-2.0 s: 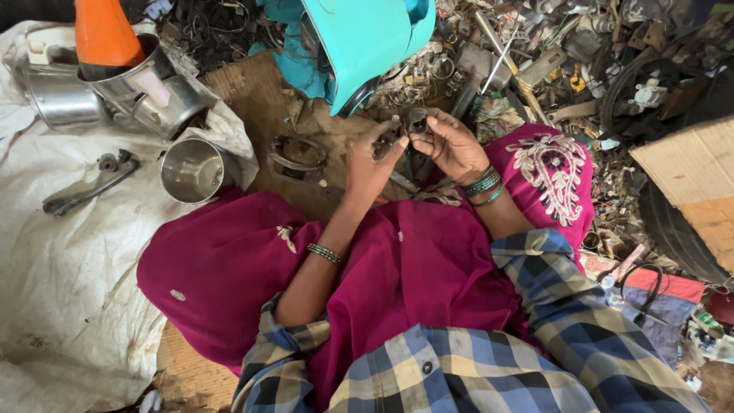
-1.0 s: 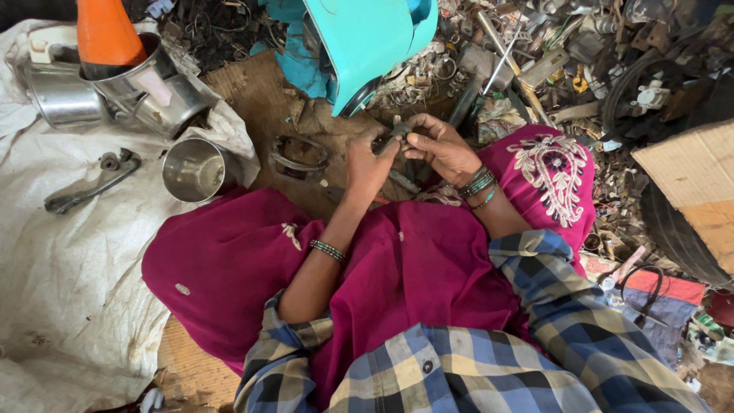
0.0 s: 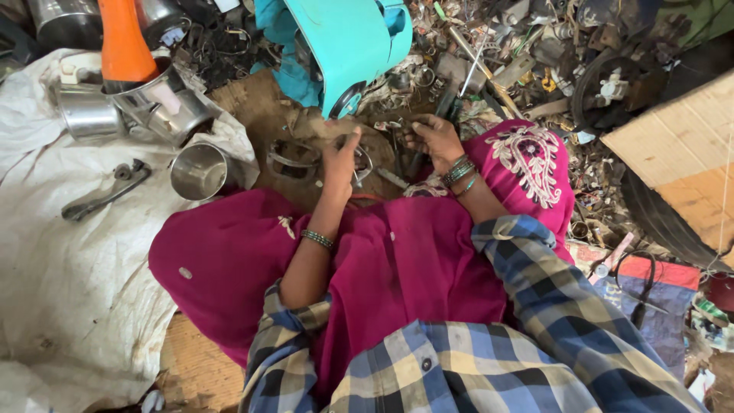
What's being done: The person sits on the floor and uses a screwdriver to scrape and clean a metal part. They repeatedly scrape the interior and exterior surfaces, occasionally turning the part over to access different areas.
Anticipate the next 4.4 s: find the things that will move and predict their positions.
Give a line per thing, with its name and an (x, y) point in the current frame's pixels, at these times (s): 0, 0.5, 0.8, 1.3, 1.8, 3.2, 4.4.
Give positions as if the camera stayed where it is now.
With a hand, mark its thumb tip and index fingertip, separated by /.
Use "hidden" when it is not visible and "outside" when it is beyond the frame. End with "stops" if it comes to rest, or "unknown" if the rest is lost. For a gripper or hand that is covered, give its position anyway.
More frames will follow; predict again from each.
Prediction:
open silver metal bracket frame: (357, 162) (330, 166) (298, 164) (280, 167) (300, 164) (324, 164) (357, 168)
left hand: (357, 132)/(359, 141) (311, 132)/(318, 136) (265, 133)/(278, 137) (234, 141)/(249, 142) (263, 137)/(276, 141) (296, 135)/(309, 135) (328, 138)/(353, 140)
right hand: (415, 123)/(410, 120) (433, 116)/(430, 112) (418, 125)/(417, 120) (353, 188)/(335, 168) (359, 178)/(352, 160) (395, 160)/(395, 138) (373, 185)/(363, 173)

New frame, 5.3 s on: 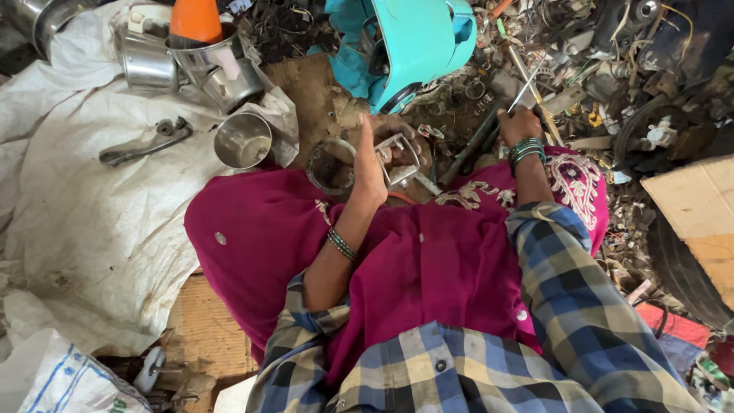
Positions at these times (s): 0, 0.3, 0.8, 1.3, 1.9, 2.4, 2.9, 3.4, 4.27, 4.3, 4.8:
open silver metal bracket frame: (396, 161) (387, 157) (381, 154) (376, 153) (380, 159) stops
long screwdriver with dark green handle: (517, 99) (527, 94) (494, 165) (430, 209) (425, 207) (428, 208) (422, 210) (421, 210) (412, 215) stops
left hand: (359, 116)/(406, 131) (350, 114)/(391, 128) (340, 111)/(378, 119) (333, 111)/(374, 121) (341, 114)/(382, 124) (344, 121)/(381, 128) (353, 123)/(393, 130) (347, 124)/(388, 132) (330, 117)/(384, 127) stops
right hand: (499, 109)/(509, 119) (517, 102)/(523, 104) (496, 166)/(488, 165) (444, 233)/(433, 200) (439, 231)/(427, 203) (449, 231)/(433, 210) (440, 228)/(427, 242) (430, 232)/(425, 242) (433, 237)/(417, 219) stops

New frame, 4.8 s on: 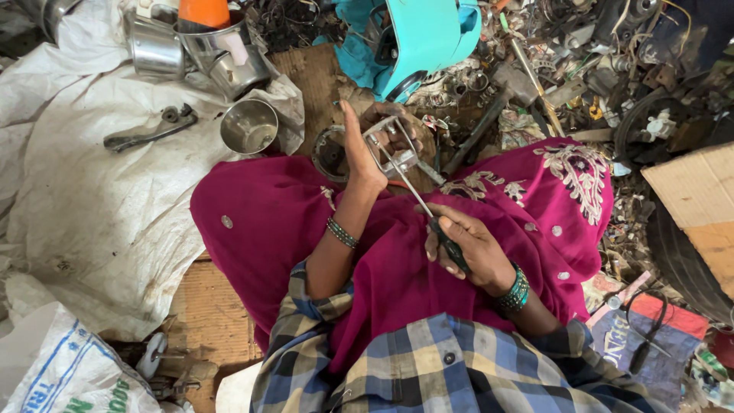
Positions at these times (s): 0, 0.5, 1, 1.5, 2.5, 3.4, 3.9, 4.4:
long screwdriver with dark green handle: (421, 202) (423, 204) (419, 204) (421, 204) (436, 193) (436, 197) (430, 197) (436, 185)
right hand: (445, 220)/(423, 208) (451, 215)/(422, 215) (447, 220)/(417, 217) (433, 225)/(424, 201) (455, 212)/(442, 194) (458, 212)/(434, 211) (439, 218)/(429, 224) (443, 210)/(449, 191)

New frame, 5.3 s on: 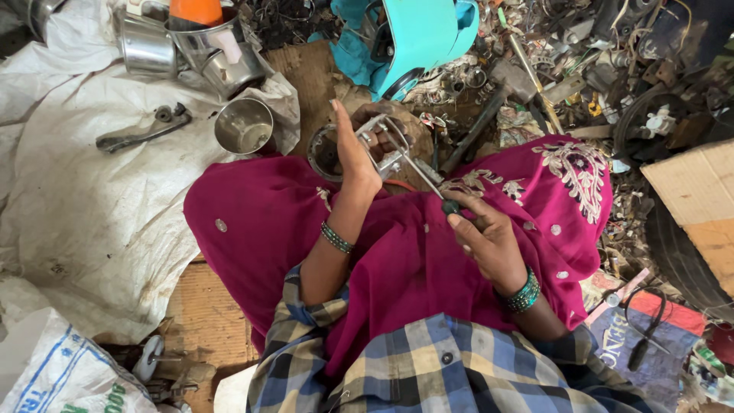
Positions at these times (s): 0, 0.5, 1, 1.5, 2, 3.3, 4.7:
long screwdriver with dark green handle: (434, 188) (434, 188) (428, 196) (426, 200) (434, 192) (425, 207) (436, 194)
left hand: (331, 103)/(382, 110) (330, 105)/(380, 111) (339, 104)/(388, 109) (341, 105)/(387, 107) (342, 109)/(378, 103) (345, 105)/(398, 113) (328, 107)/(378, 111)
right hand: (453, 222)/(446, 196) (452, 221)/(446, 195) (454, 214)/(428, 221) (438, 222)/(429, 230) (438, 215)/(446, 201) (441, 219)/(424, 218) (444, 217)/(440, 198)

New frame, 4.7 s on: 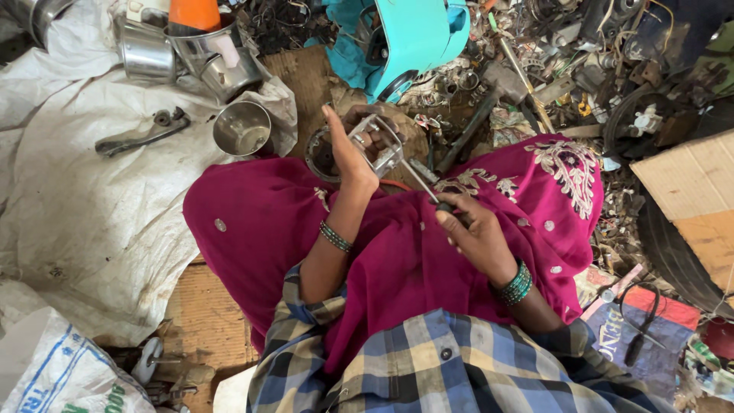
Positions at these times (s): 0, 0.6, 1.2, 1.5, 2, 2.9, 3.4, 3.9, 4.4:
long screwdriver with dark green handle: (430, 193) (429, 191) (426, 194) (423, 198) (426, 196) (420, 202) stops
left hand: (323, 110)/(372, 113) (328, 110)/(377, 111) (330, 109)/(379, 110) (338, 109)/(383, 110) (342, 111)/(382, 113) (335, 107)/(386, 111) stops
right hand: (438, 215)/(435, 197) (448, 211)/(434, 200) (445, 213)/(431, 202) (442, 216)/(419, 205) (435, 217)/(425, 194) (438, 218)/(422, 212) (435, 219)/(418, 219) stops

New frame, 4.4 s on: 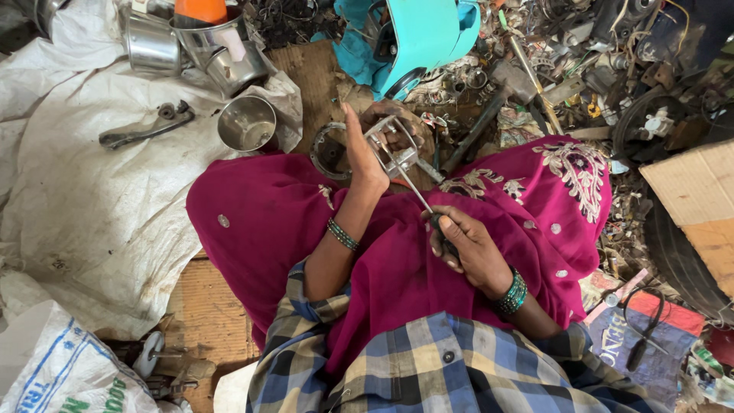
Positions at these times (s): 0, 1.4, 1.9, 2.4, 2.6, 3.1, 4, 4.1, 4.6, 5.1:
open silver metal bracket frame: (391, 146) (391, 145) (393, 140) (385, 142) (384, 142) (386, 143) (389, 149) (391, 150) (357, 142) (359, 141)
long screwdriver with dark green handle: (425, 204) (425, 205) (426, 203) (435, 192) (436, 193) (435, 194) (437, 193) (440, 193) (540, 71) (489, 122)
left hand: (343, 106)/(393, 111) (344, 107)/(393, 110) (352, 111)/(395, 108) (339, 108)/(386, 108) (337, 105)/(383, 107) (342, 105)/(389, 108) (358, 111)/(379, 115) (360, 112)/(382, 116) (317, 107)/(347, 116) (325, 106)/(351, 109)
right hand: (444, 218)/(426, 218) (443, 221)/(425, 220) (441, 220)/(426, 221) (440, 215)/(445, 192) (448, 210)/(438, 199) (449, 209)/(435, 206) (446, 216)/(443, 199) (445, 215)/(449, 196) (535, 92)/(541, 79) (489, 137)/(504, 115)

